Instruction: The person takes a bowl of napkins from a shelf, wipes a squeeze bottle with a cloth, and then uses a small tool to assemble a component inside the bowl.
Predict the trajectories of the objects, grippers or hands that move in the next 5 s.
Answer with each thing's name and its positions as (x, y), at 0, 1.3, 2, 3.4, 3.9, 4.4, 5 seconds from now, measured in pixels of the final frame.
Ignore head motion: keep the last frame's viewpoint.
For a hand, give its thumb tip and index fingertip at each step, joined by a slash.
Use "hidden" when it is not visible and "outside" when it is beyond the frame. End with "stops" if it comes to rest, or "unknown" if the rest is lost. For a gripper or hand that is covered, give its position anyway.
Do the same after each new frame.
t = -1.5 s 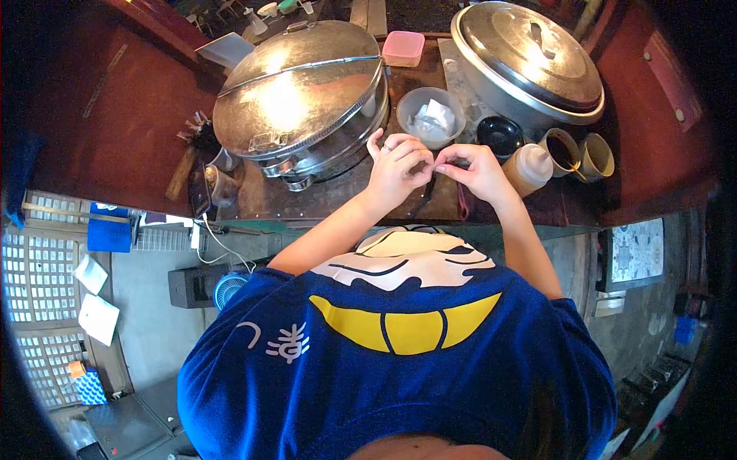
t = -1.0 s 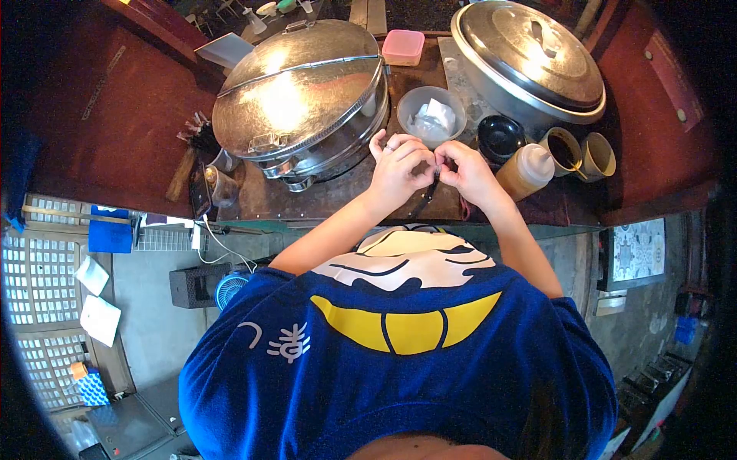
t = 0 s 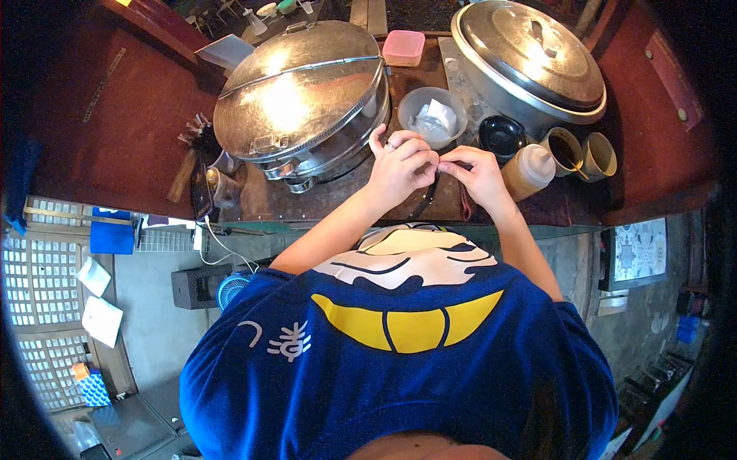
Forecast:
narrow plastic sauce sachet: (427, 195) (430, 188) (430, 188) (446, 171) (446, 166) (447, 172) (430, 182)
right hand: (441, 167)/(441, 162) (437, 162)/(439, 160) (439, 162)/(444, 160) (437, 156)/(440, 153) (440, 155)/(445, 160) (436, 157)/(442, 151) (436, 147)/(438, 149)

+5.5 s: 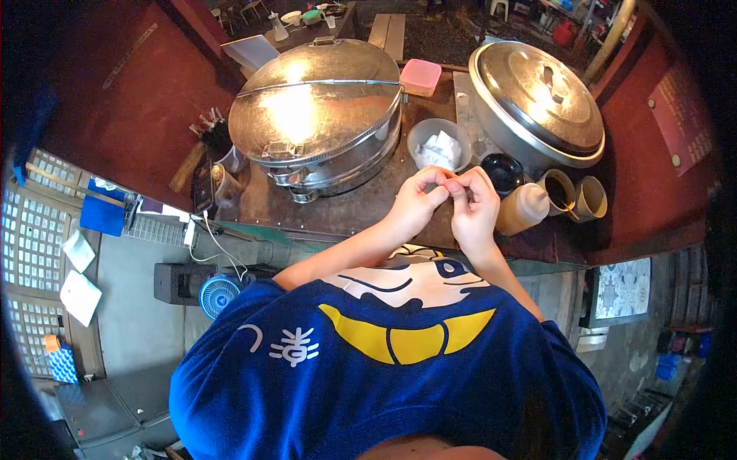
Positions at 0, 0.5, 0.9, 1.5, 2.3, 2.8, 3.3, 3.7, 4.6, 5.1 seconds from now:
squeeze bottle of brown sauce: (522, 209) (522, 209) (522, 209) (522, 209) (522, 209) (522, 209) (514, 211) (341, 276) (109, 315) (98, 291)
narrow plastic sauce sachet: (448, 187) (446, 198) (447, 201) (442, 201) (447, 212) (447, 212) hidden hidden hidden hidden
left hand: (448, 190)/(450, 193) (452, 190)/(454, 194) (448, 186)/(455, 187) (407, 179)/(404, 171) (303, 283)/(298, 287) (314, 286)/(315, 286) (302, 336)/(302, 336) (302, 427)/(306, 429) (196, 391)/(200, 392) (152, 348)/(155, 349)
right hand: (447, 180)/(453, 185) (450, 181)/(455, 186) (458, 163)/(453, 168) (443, 224)/(448, 220) (490, 339)/(487, 352) (537, 270)/(541, 264) (500, 226)/(526, 198) (339, 290)/(372, 240) (112, 323)/(112, 305) (102, 299)/(102, 283)

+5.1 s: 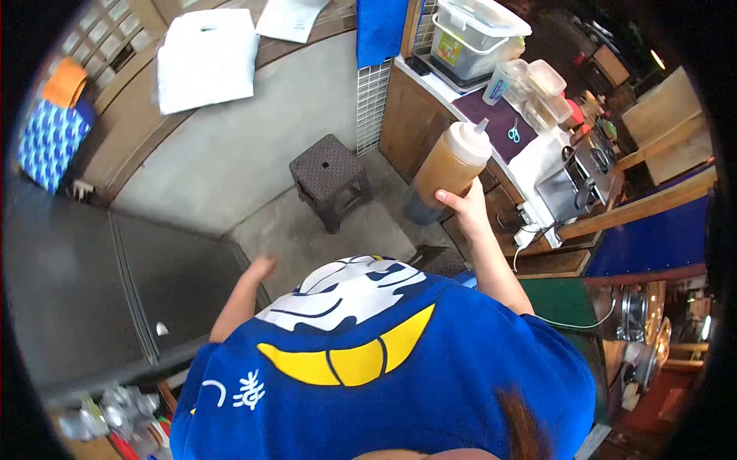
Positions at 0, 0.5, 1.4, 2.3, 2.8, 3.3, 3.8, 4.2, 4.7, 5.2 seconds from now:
squeeze bottle of brown sauce: (447, 170) (423, 85) (407, 31) (412, 24) (412, 19) (411, 19) (412, 22) (407, 22) (453, 74) (469, 276)
blue cloth: (380, 30) (380, 30) (388, 9) (393, 6) (387, 3) (384, 7) (386, 7) (383, 9) (379, 21) (379, 21)
left hand: (277, 257)/(278, 262) (357, 73)/(347, 73) (409, 27)/(384, 11) (413, 5)/outside (401, 11)/outside (402, 11)/(391, 3) (410, 4)/outside (395, 12)/outside (370, 103)/(368, 102) (354, 251)/(354, 252)
right hand: (437, 193)/(448, 161) (410, 98)/(429, 83) (408, 46)/(404, 33) (417, 36)/(401, 29) (409, 33)/(412, 19) (407, 35)/(416, 14) (407, 36)/(407, 19) (411, 37)/(401, 26) (436, 87)/(459, 75) (445, 268)/(477, 286)

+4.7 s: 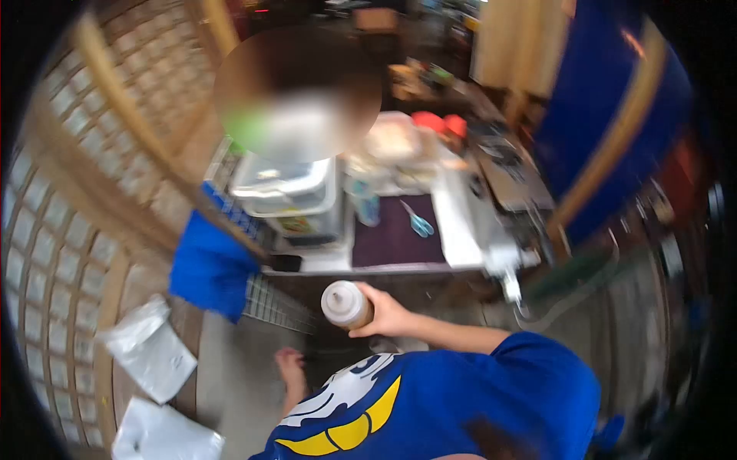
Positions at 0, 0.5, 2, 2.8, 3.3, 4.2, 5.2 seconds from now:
squeeze bottle of brown sauce: (349, 306) (524, 413) (682, 281) (668, 217) stops
narrow plastic sauce sachet: hidden hidden hidden hidden hidden (653, 203) (667, 221)
left hand: (301, 355)/(297, 352) (417, 437)/(417, 435) (648, 308)/(645, 308) (655, 207)/(653, 206) (642, 199)/(639, 199) (655, 205)/(652, 203) (666, 207)/(665, 207)
right hand: (352, 336)/(348, 288) (504, 426)/(531, 400) (677, 285)/(681, 277) (666, 224)/(667, 214) (677, 227)/(677, 227) (655, 200)/(652, 198) (669, 230)/(672, 224)

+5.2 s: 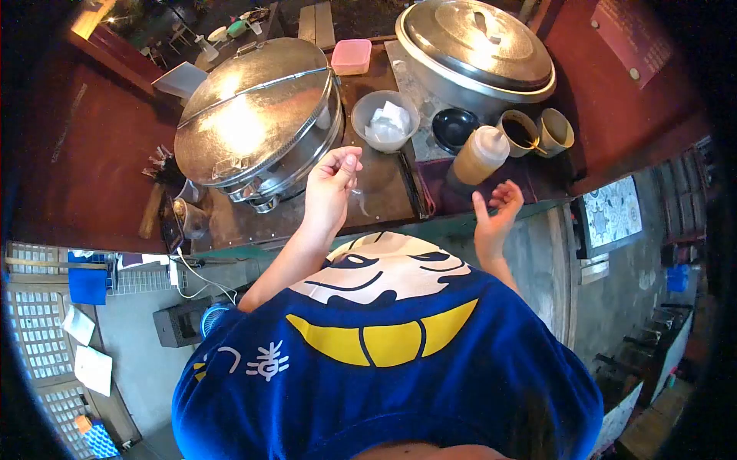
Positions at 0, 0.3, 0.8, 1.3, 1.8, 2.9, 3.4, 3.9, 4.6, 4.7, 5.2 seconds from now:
squeeze bottle of brown sauce: (478, 159) (479, 157) (424, 177) (407, 179) (410, 184) hidden (421, 191) (416, 190) (412, 193) (412, 187) (404, 95)
narrow plastic sauce sachet: (358, 193) (356, 210) (339, 211) (351, 177) (368, 183) (374, 196) (374, 192) (377, 190) (371, 197) (369, 192) (330, 147)
left hand: (349, 153)/(358, 150) (358, 169)/(360, 164) (350, 168)/(347, 170) (348, 177)/(349, 166) (366, 189)/(369, 172) (373, 205)/(376, 190) (374, 198)/(373, 187) (380, 201)/(378, 187) (374, 204)/(368, 194) (372, 199)/(367, 189) (357, 141)/(343, 128)
right hand: (469, 195)/(500, 179) (456, 174)/(495, 153) (428, 202)/(441, 150) (422, 205)/(422, 151) (429, 208)/(423, 157) unknown

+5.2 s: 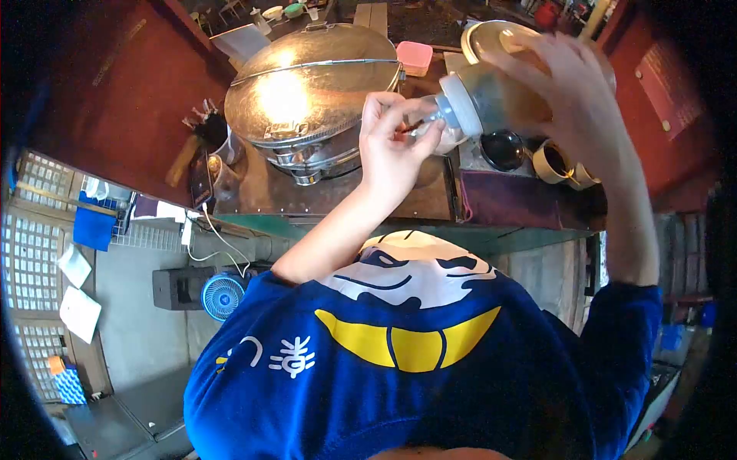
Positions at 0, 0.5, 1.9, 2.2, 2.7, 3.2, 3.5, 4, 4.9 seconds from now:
squeeze bottle of brown sauce: (497, 97) (500, 52) (538, 54) (542, 54) (552, 60) (548, 105) (536, 136) (530, 161) (521, 176)
narrow plastic sauce sachet: (412, 127) (447, 138) (459, 152) (456, 153) (459, 152) (454, 154) (453, 160) (457, 172) (431, 178)
left hand: (437, 128)/(429, 112) (456, 93)/(454, 91) (480, 111)/(485, 105) (483, 112)/(486, 108) (484, 117)/(487, 111) (474, 127)/(471, 120) (468, 134)/(469, 128) (459, 148)/(463, 142) (432, 162)/(436, 156)
right hand: (543, 101)/(494, 54) (533, 24)/(482, 7) (564, 42)/(525, 18) (571, 61)/(527, 22) (575, 78)/(533, 31) (586, 115)/(553, 73) (562, 145)/(552, 109) (510, 179)/(540, 151) (446, 164)/(448, 154)

